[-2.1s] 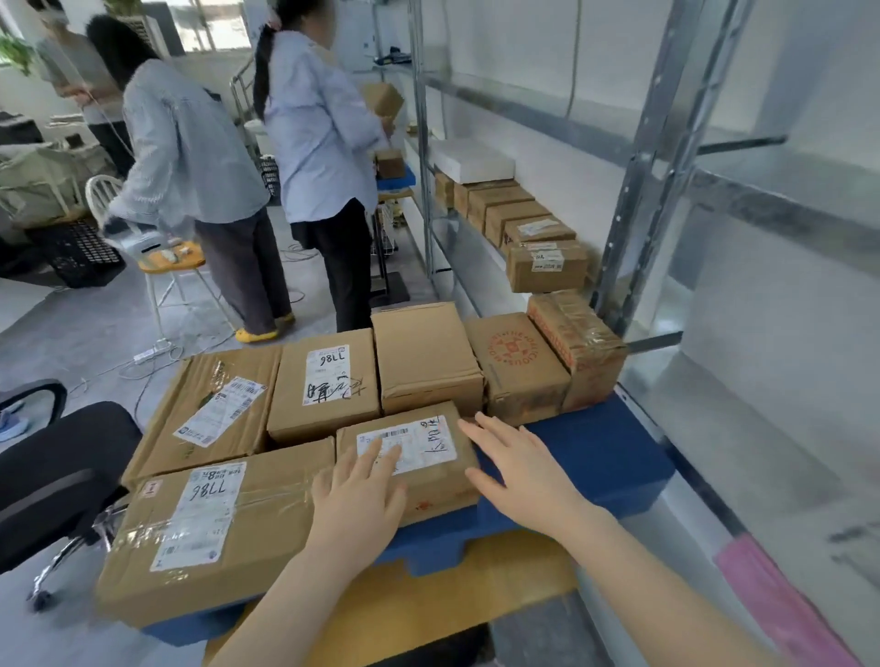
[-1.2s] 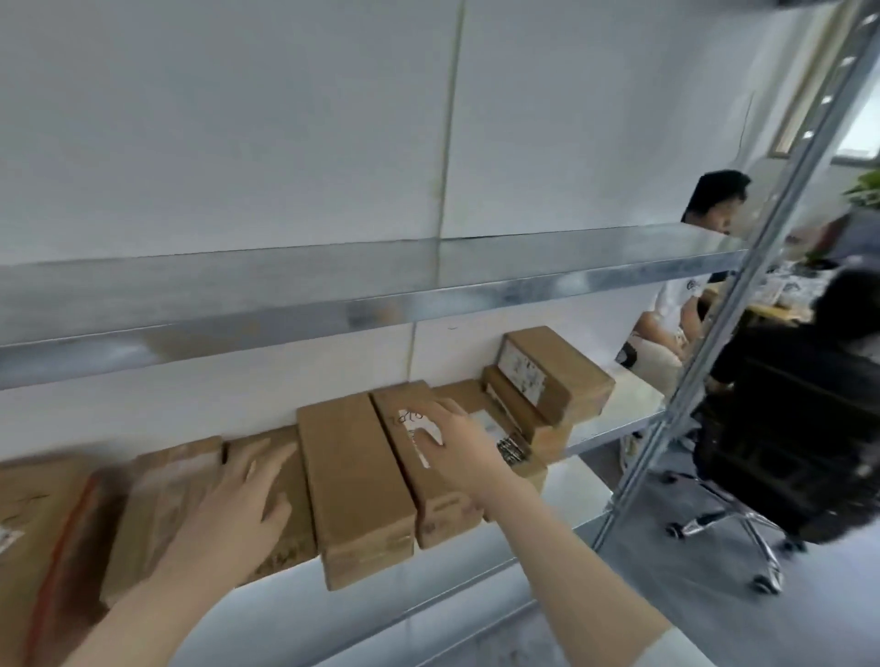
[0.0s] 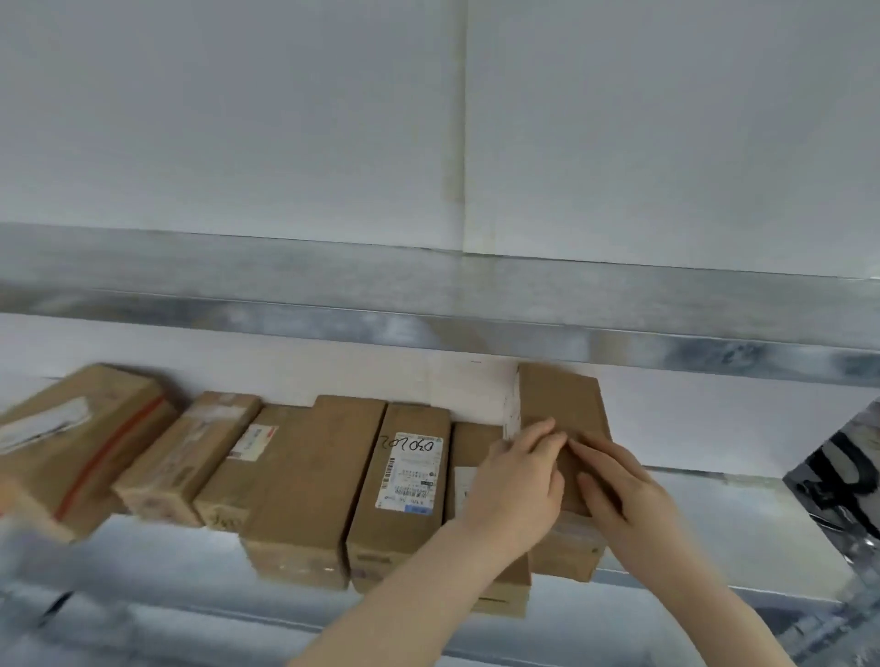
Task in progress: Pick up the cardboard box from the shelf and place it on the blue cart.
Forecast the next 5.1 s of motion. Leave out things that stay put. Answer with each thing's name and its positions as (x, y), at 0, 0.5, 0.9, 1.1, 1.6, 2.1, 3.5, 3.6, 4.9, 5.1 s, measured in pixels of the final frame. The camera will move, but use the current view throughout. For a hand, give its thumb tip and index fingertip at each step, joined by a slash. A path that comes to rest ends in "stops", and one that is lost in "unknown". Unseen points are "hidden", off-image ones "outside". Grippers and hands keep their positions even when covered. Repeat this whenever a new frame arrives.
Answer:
brown box with white side label: (562, 461) outside outside outside outside outside outside outside outside outside
left hand: (556, 463)/(565, 425) (22, 491)/(28, 438) outside outside outside outside outside outside outside outside
right hand: (582, 480)/(566, 442) (77, 489)/(43, 457) outside outside outside outside outside outside outside outside

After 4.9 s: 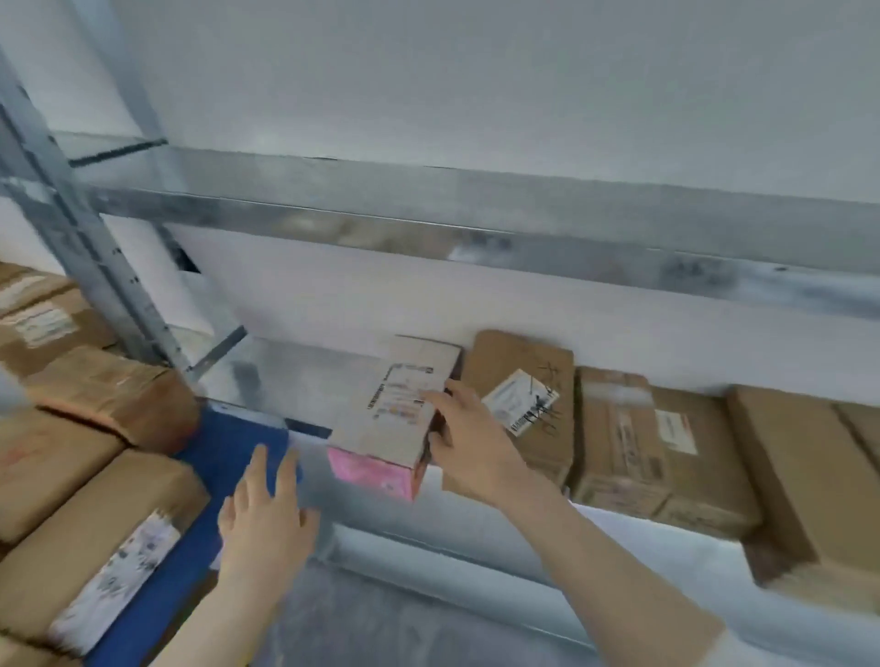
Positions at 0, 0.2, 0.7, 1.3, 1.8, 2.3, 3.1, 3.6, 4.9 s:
white and pink box: (396, 415) (396, 415) (403, 406) (400, 421) (331, 393) outside outside outside hidden
left hand: (301, 529)/(287, 468) (404, 460)/(396, 407) (371, 425)/(374, 398) (366, 413)/(371, 390) (278, 412)/(285, 375) outside unknown
right hand: (436, 430)/(421, 388) (512, 427)/(498, 385) (406, 434)/(402, 389) (401, 429)/(405, 398) (345, 423)/(330, 391) outside unknown

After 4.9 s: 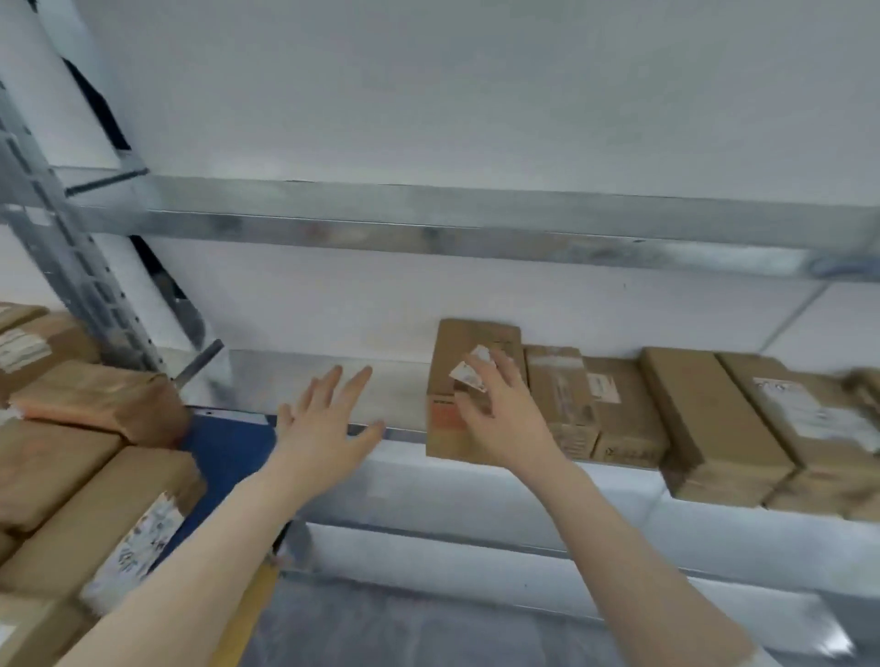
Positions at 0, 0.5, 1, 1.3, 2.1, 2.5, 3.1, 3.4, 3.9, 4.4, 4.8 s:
large brown box with tilted label and red stamp: (474, 389) (480, 383) (461, 371) (373, 352) outside outside outside stops
narrow brown box with shiny tape: (561, 399) (561, 399) (561, 399) (561, 399) (561, 399) (561, 399) (561, 399) (561, 399) (561, 399) (555, 398) (523, 396)
left hand: (377, 417)/(365, 364) (479, 386)/(466, 356) (456, 377)/(443, 351) (367, 365)/(348, 328) outside outside outside outside (507, 389)/(497, 348) (553, 391)/(544, 369) (510, 391)/(511, 366)
right hand: (458, 394)/(463, 355) (486, 415)/(494, 360) (476, 400)/(476, 349) (394, 398)/(386, 334) outside outside outside (112, 448)/(120, 392) (576, 394)/(578, 360) (564, 393)/(566, 368) (535, 391)/(532, 369)

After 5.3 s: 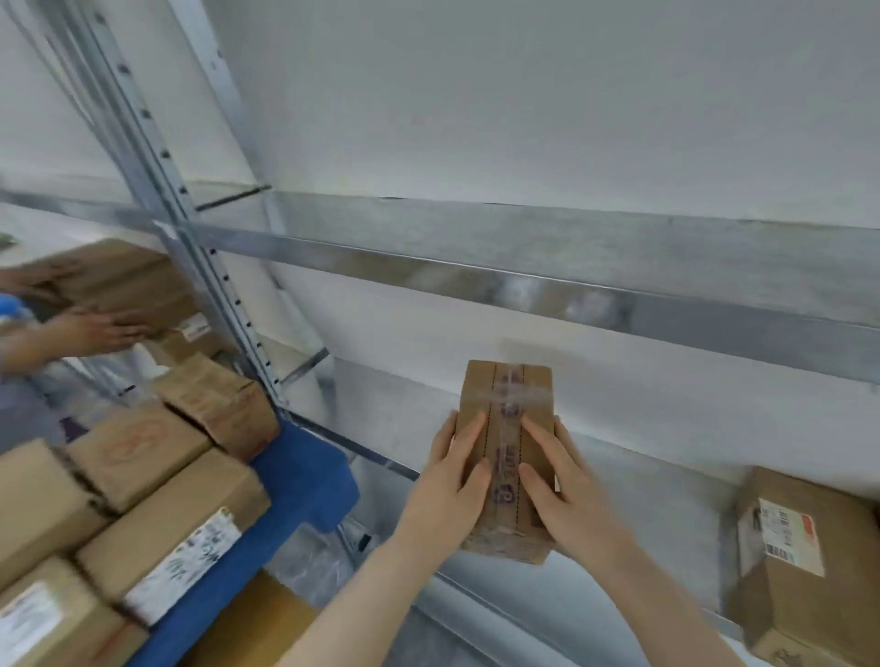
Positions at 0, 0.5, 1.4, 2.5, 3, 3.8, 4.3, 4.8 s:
narrow brown box with shiny tape: (506, 458) outside outside outside stops
small brown box marked 1348: (808, 571) (808, 571) (808, 571) (808, 571) (808, 571) (753, 554) (720, 548) (327, 415)
left hand: (487, 455)/(489, 407) outside outside (61, 515)/(52, 458) (646, 585)/(642, 498) (716, 539)/(722, 502) (678, 533)/(682, 492) (285, 421)/(279, 370)
right hand: (522, 463)/(520, 415) (24, 387)/outside outside (249, 474)/(262, 446) outside/(879, 573) (783, 561)/(783, 521) (742, 562)/(746, 518) (347, 414)/(342, 370)

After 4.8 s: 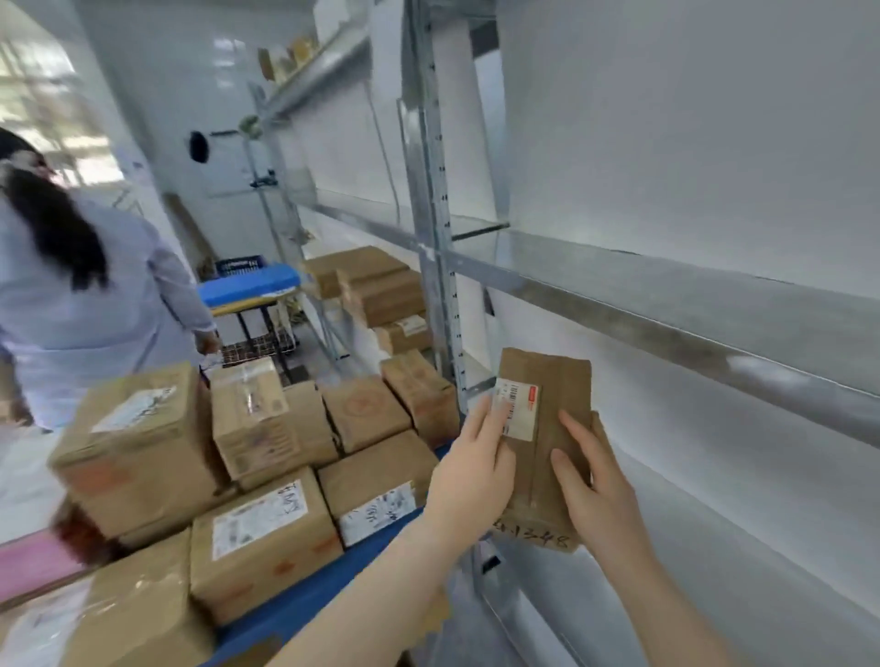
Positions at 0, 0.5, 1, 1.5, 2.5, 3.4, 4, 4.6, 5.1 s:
small brown box marked 1348: (540, 444) (353, 356) (339, 378) (335, 399) (305, 402) stops
left hand: (506, 436)/(509, 392) (332, 358)/(321, 327) (328, 373)/(303, 354) (331, 395)/(307, 377) (280, 404)/(272, 385) (305, 384)/(297, 361) (806, 572)/(814, 524) outside outside
right hand: (557, 449)/(562, 408) (362, 345)/(358, 317) (343, 361)/(333, 344) (342, 384)/(334, 369) (313, 385)/(309, 367) (355, 369)/(365, 354) outside unknown

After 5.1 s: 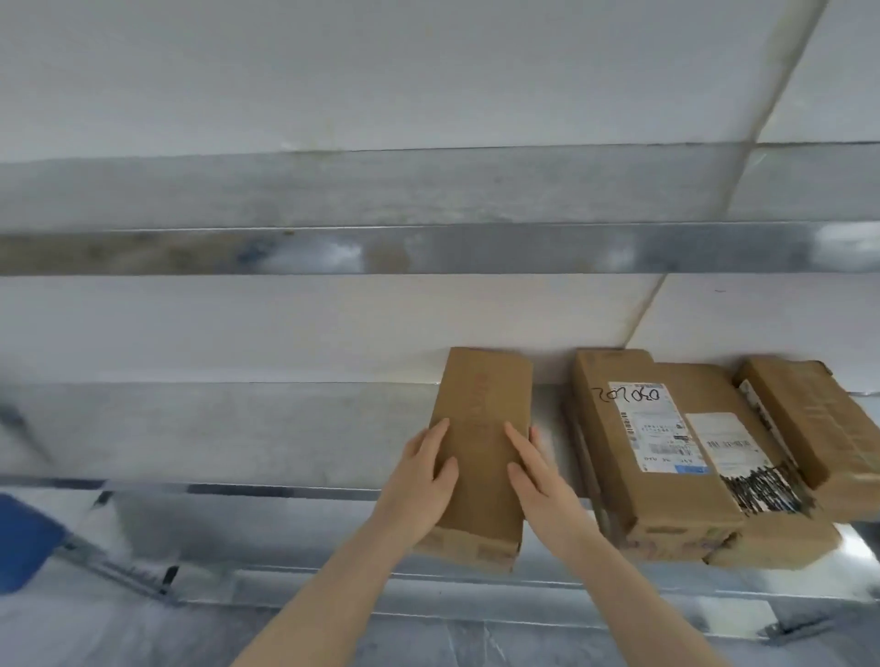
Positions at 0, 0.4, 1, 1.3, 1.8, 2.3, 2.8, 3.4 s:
long plain brown box: (478, 454) (212, 528) outside outside outside outside outside hidden
left hand: (452, 451)/(443, 414) (214, 546)/(202, 495) outside outside outside outside outside outside
right hand: (507, 461)/(504, 422) (283, 560)/(266, 497) outside outside outside outside outside (3, 407)/(33, 364)

